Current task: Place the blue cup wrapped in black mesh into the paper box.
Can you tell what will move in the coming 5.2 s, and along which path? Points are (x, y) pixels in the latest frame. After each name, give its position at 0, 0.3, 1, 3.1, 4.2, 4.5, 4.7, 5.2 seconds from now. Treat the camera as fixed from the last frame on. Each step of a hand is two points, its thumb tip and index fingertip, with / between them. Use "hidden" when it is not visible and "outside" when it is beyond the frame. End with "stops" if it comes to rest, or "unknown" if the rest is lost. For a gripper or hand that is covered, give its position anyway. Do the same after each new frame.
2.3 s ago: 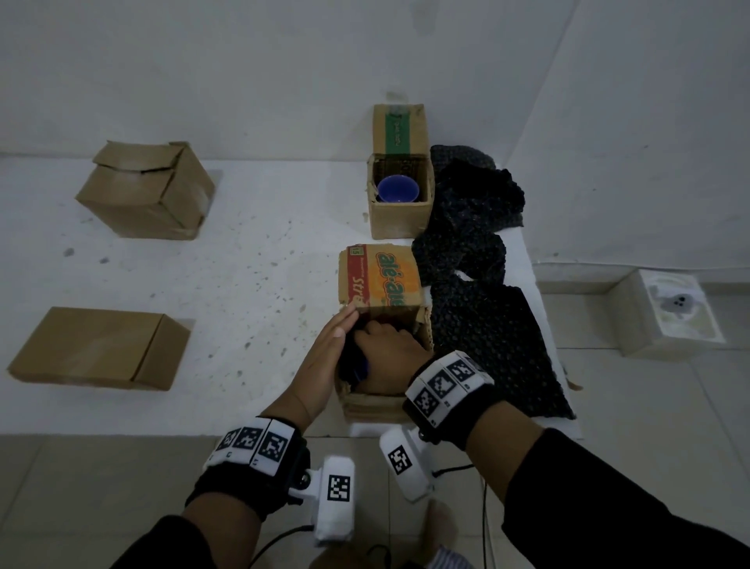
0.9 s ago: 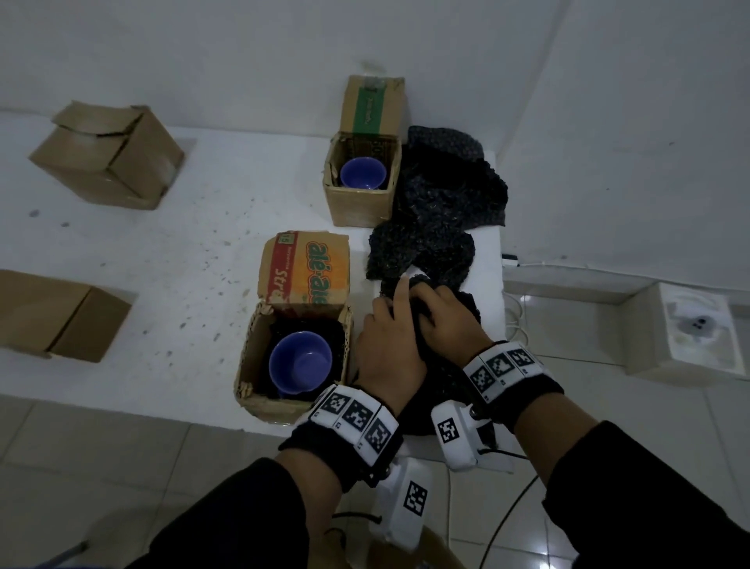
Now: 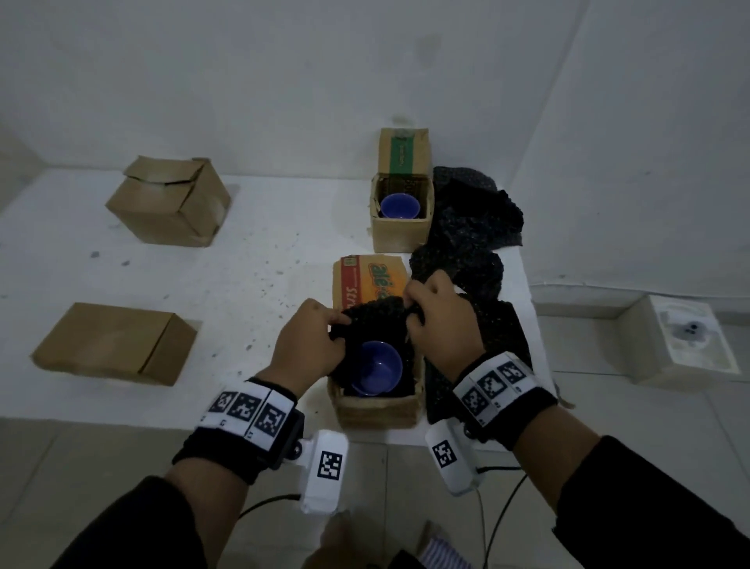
small black mesh piece: (375, 320) (369, 330) (360, 347) (375, 342) (364, 335) stops
large black mesh sheet: (492, 346) (492, 346) (492, 346) (492, 346) (492, 346) (484, 355) (483, 359) (501, 362)
left hand: (340, 335)/(349, 316) (335, 352)/(350, 323) (334, 346)/(337, 310) unknown
right hand: (415, 319)/(411, 310) (408, 365)/(403, 360) (354, 367)/(346, 341) (335, 370)/(340, 367) (464, 345)/(465, 324) (510, 370)/(526, 346) (505, 368)/(531, 355) (515, 356)/(513, 350)

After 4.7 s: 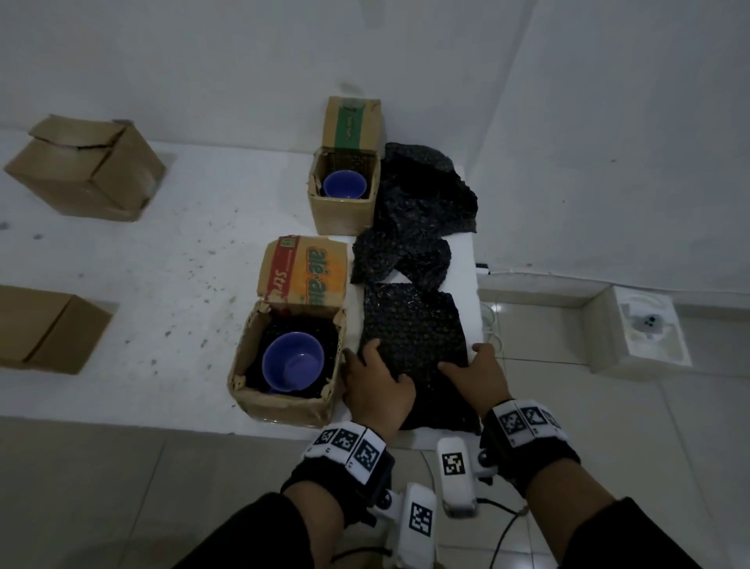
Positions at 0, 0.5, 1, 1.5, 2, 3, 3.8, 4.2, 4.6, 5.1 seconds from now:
large black mesh sheet: (416, 352) (424, 358) (316, 355) (276, 369) (295, 346) (311, 331) (300, 341) (300, 338) (313, 336) (308, 339)
left hand: (404, 374)/(377, 339) (398, 368)/(372, 309) (239, 292)/(180, 248) (229, 331)/(217, 312) (234, 333)/(221, 313) (208, 316)/(258, 315) (209, 318)/(254, 314) (211, 326)/(254, 311) (220, 324)/(255, 304) (216, 318)/(248, 302)
right hand: (440, 362)/(470, 348) (443, 352)/(444, 345) (357, 317)/(352, 289) (315, 307)/(317, 270) (245, 377)/(263, 333) (262, 375)/(267, 334) (292, 369)/(268, 335) (283, 357)/(273, 325) (261, 366)/(298, 317) (248, 361)/(265, 319)

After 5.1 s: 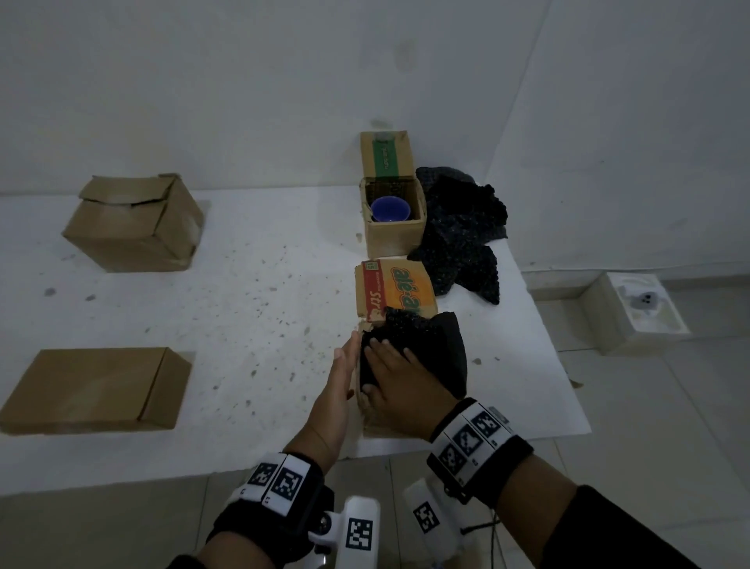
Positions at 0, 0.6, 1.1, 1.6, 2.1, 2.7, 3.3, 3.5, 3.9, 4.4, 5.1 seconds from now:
cardboard box with orange printed flap: (398, 352) (398, 352) (398, 352) (398, 352) (398, 352) (398, 352) (398, 352) (398, 352) (404, 347) (408, 374) (404, 378)
large black mesh sheet: (412, 352) (413, 355) (408, 354) (402, 360) (400, 360) (399, 366) (398, 357) (399, 362) (403, 366) hidden hidden
left hand: (342, 343)/(359, 325) (352, 343)/(366, 333) (343, 352)/(357, 329) (345, 353)/(359, 327) (346, 353)/(358, 328) (344, 352)/(358, 329) (346, 353)/(358, 329) (347, 347)/(359, 326) (328, 294)/(349, 285) (382, 360)/(388, 344) (383, 387)/(384, 350)
right hand: (364, 382)/(364, 341) (380, 375)/(396, 337) (376, 377)/(392, 336) (380, 373)/(391, 347) (382, 373)/(399, 338) (416, 381)/(389, 346) (366, 377)/(399, 336) (380, 369)/(395, 344) (445, 304)/(453, 284) (458, 363)/(427, 340) (390, 414)/(395, 372)

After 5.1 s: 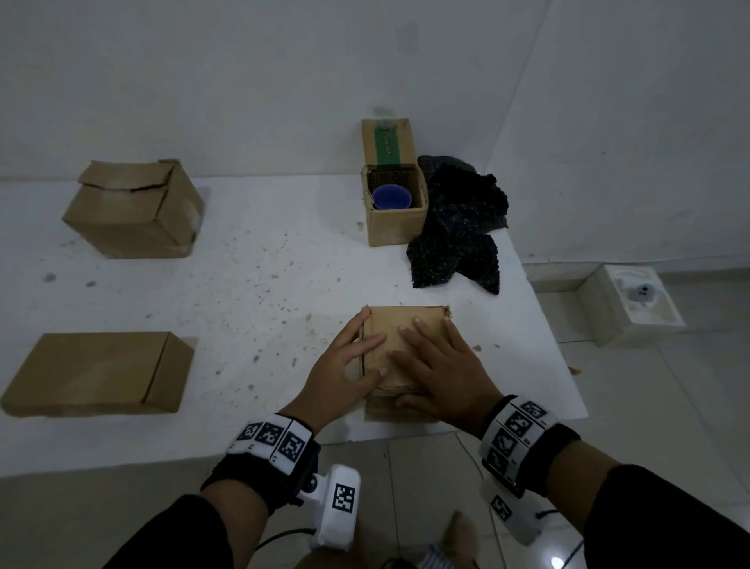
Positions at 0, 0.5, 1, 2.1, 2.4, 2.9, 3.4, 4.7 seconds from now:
cardboard box with orange printed flap: (407, 361) (407, 361) (403, 366) (405, 329) stops
crumpled black mesh piece: (465, 199) (465, 199) (465, 199) (460, 191) (452, 147) (391, 149) (384, 178) (392, 161)
left hand: (386, 370)/(386, 335) (384, 370)/(387, 337) (387, 310)/(390, 286) (450, 184)/(458, 181) (428, 151)/(449, 138) (376, 145)/(384, 144) (355, 167)/(366, 159) (388, 172)/(380, 160)
right hand: (393, 397)/(396, 357) (398, 422)/(394, 359) (417, 341)/(408, 317) (463, 203)/(468, 200) (465, 157)/(477, 150) (388, 155)/(401, 147) (386, 191)/(386, 195) (422, 184)/(407, 173)

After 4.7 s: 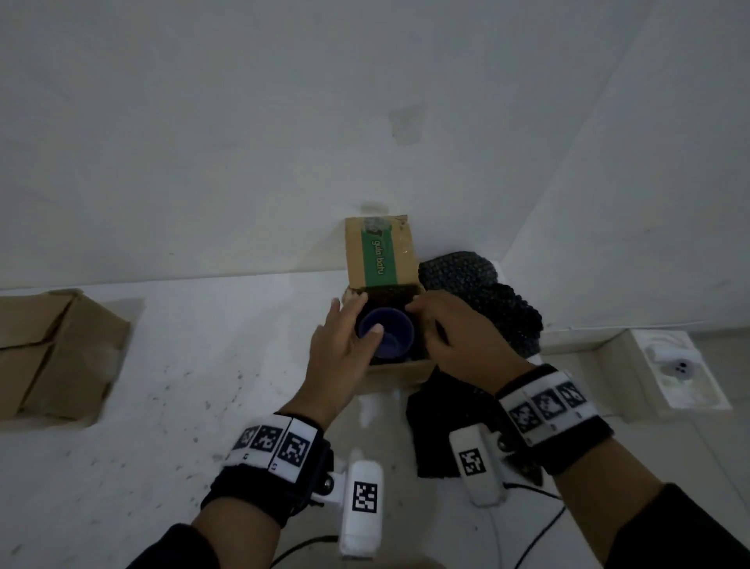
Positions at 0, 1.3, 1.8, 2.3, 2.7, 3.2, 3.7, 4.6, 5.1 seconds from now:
ragged black mesh piece: (448, 432) (441, 313) (391, 318) (399, 315) (396, 318) (392, 315) (397, 311) stops
left hand: (381, 323)/(370, 292) (412, 343)/(415, 327) (421, 358)/(393, 340) (347, 307)/(364, 294) (339, 311)/(357, 293) stops
right hand: (431, 332)/(409, 310) (484, 285)/(463, 295) (400, 314)/(420, 320) (417, 331)/(414, 318) (413, 335)/(420, 333) (401, 335)/(401, 323) (367, 348)/(399, 302) (357, 358)/(390, 308) (371, 349)/(398, 307)

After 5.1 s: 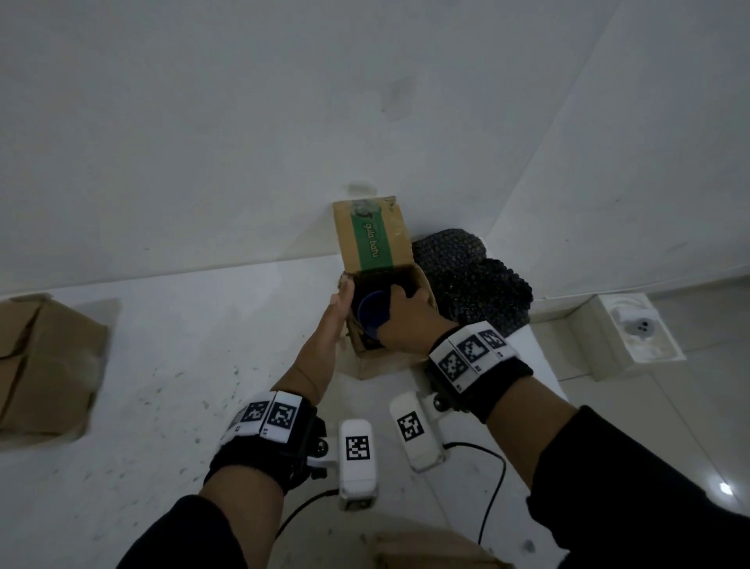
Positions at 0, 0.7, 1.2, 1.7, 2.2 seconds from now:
grey-black mesh sheet: (465, 270) (465, 270) (465, 270) (477, 271) (514, 290)
right hand: (373, 332)/(394, 288) (373, 319)/(384, 292) (410, 299)/(391, 273) (497, 302)/(488, 260) (517, 250)/(525, 248)

